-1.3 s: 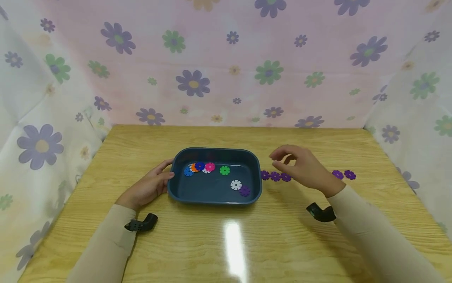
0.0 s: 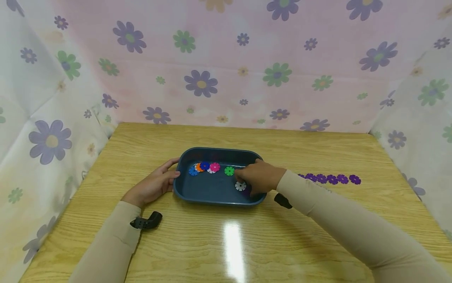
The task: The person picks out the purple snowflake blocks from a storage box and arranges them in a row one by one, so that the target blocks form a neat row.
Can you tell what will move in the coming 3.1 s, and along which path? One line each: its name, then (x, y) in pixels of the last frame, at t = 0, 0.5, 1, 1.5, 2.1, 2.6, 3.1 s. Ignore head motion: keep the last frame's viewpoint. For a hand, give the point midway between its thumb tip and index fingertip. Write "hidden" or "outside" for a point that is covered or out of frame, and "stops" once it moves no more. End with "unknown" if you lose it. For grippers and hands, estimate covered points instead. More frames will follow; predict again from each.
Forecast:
purple snowflake block: (249, 191) (244, 191) (239, 191) (236, 187) (260, 173) (309, 164) (347, 162)
right hand: (250, 192) (244, 192) (242, 192) (239, 187) (269, 175) (319, 166) (356, 164)

